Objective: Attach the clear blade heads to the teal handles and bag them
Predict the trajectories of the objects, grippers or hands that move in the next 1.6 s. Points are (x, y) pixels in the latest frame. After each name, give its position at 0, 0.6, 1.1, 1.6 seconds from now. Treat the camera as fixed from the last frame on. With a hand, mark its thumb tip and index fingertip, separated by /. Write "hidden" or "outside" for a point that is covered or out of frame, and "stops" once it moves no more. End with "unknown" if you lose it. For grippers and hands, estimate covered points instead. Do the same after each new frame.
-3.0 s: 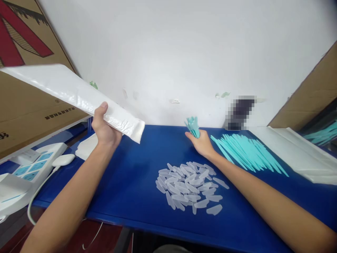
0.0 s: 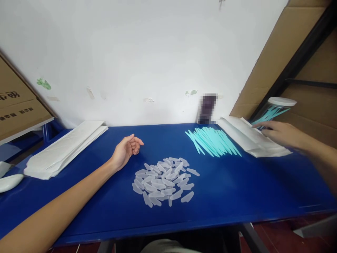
bunch of bare teal handles: hidden hidden (180, 137) (161, 145)
left hand: (135, 134)/(142, 145) (137, 137)/(144, 147) (136, 137)/(142, 147) (143, 146)/(146, 147)

